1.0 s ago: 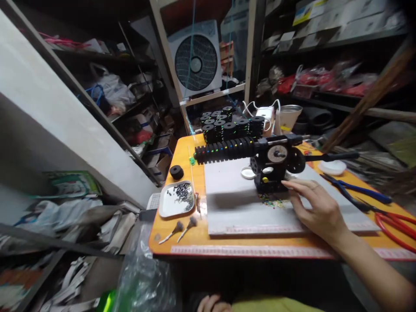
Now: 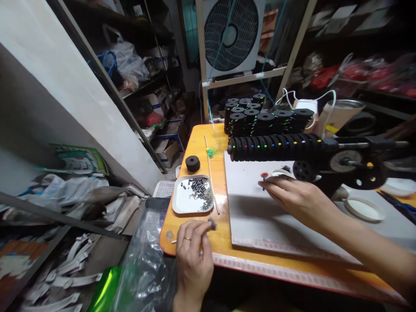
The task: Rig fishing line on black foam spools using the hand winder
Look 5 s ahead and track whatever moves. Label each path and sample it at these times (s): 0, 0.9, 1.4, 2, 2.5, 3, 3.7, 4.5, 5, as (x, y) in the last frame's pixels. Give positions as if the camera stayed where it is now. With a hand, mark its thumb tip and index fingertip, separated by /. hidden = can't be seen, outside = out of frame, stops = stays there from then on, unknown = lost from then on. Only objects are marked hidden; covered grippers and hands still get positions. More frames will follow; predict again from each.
thin wooden stick with green line loops: (212, 175) (209, 167) (225, 185) (215, 162) (207, 166) (208, 176) (204, 164) (208, 171) (210, 172)
small metal tool with red end: (265, 178) (275, 182) stops
left hand: (201, 234)/(210, 226) (213, 247)/(230, 242) (185, 196)/(194, 184) (197, 137)/(199, 132) (187, 157)/(189, 152) (189, 178)/(190, 166) (182, 166)/(178, 157) (197, 173)/(194, 162) (196, 172)/(194, 164)
right hand: (276, 191)/(262, 188) (199, 153)/(202, 148) (215, 166)/(215, 167) (215, 161)/(214, 163) (218, 169)/(211, 168) (221, 179)/(214, 179) (201, 169)/(193, 163) (211, 173)/(205, 162) (215, 173)/(209, 165)

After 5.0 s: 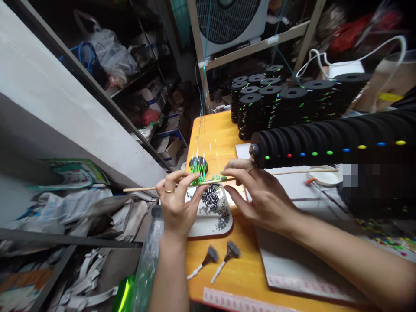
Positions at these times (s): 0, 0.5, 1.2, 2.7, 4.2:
thin wooden stick with green line loops: (222, 180) (223, 181) (223, 181) (205, 169) (223, 193)
bunch of green fishing line loops: (220, 178) (219, 177) (219, 178) (250, 180) (265, 171)
left hand: (204, 184)/(199, 175) (203, 185)/(197, 176) (212, 184)/(195, 170) (176, 164)/(187, 164) (214, 155)/(233, 156)
right hand: (230, 186)/(221, 175) (230, 186)/(221, 180) (228, 187)/(222, 180) (252, 185)/(244, 186) (275, 172)/(263, 175)

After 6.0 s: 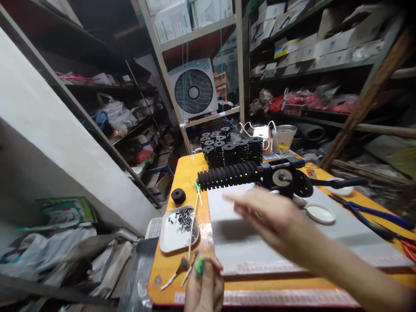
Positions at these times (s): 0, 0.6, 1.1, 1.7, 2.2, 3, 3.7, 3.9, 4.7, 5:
bunch of green fishing line loops: hidden (198, 229) (202, 226) (176, 235) (175, 236) (188, 225) (177, 235) (177, 235) (197, 232) (195, 233)
right hand: (239, 213)/(221, 200) (223, 216)/(218, 215) (213, 219)/(212, 225) (201, 197)/(201, 204) (200, 194)/(199, 201) (203, 221)/(201, 226) (207, 200)/(207, 209) (206, 192)/(207, 201) (211, 227)/(209, 233) (208, 230)/(206, 236)

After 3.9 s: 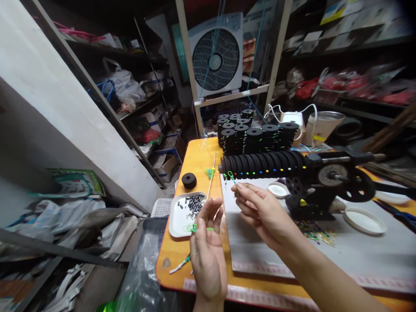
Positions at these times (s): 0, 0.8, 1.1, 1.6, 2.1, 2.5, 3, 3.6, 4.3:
bunch of green fishing line loops: (196, 228) (220, 228) (217, 229) (215, 230) (200, 232) (203, 231) (209, 231) (222, 226) (208, 228)
left hand: (199, 217)/(211, 202) (226, 221)/(237, 202) (223, 224)/(234, 202) (223, 224)/(230, 201) (206, 223)/(216, 202) (209, 222)/(220, 201) (216, 224)/(226, 200) (230, 222)/(239, 201) (214, 219)/(225, 199)
right hand: (235, 183)/(232, 193) (239, 226)/(236, 232) (235, 229)/(231, 234) (237, 225)/(235, 232) (245, 186)/(247, 193) (248, 190)/(250, 199) (250, 210)/(246, 197) (244, 226)/(242, 229) (256, 190)/(257, 193)

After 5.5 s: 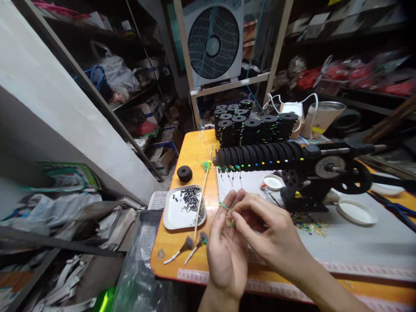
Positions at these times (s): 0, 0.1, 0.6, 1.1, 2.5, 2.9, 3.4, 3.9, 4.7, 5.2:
bunch of green fishing line loops: (228, 218) (229, 220) (218, 228) (214, 228) (233, 224) (212, 257) (226, 268) (212, 268) (240, 256) (266, 182)
left hand: (223, 211)/(233, 194) (223, 211)/(232, 196) (205, 213)/(210, 194) (199, 215)/(204, 195) (212, 212)/(222, 193) (221, 218)/(230, 209) (231, 218)/(240, 226) (218, 219)/(229, 213) (260, 230)/(267, 231) (249, 225)/(247, 203)
right hand: (236, 215)/(236, 219) (236, 214)/(236, 218) (259, 188)/(260, 189) (262, 184)/(261, 186) (246, 224)/(243, 227) (247, 220)/(246, 224) (250, 227)/(244, 229) (260, 175)/(257, 180) (256, 255)/(242, 259) (268, 191)/(266, 189)

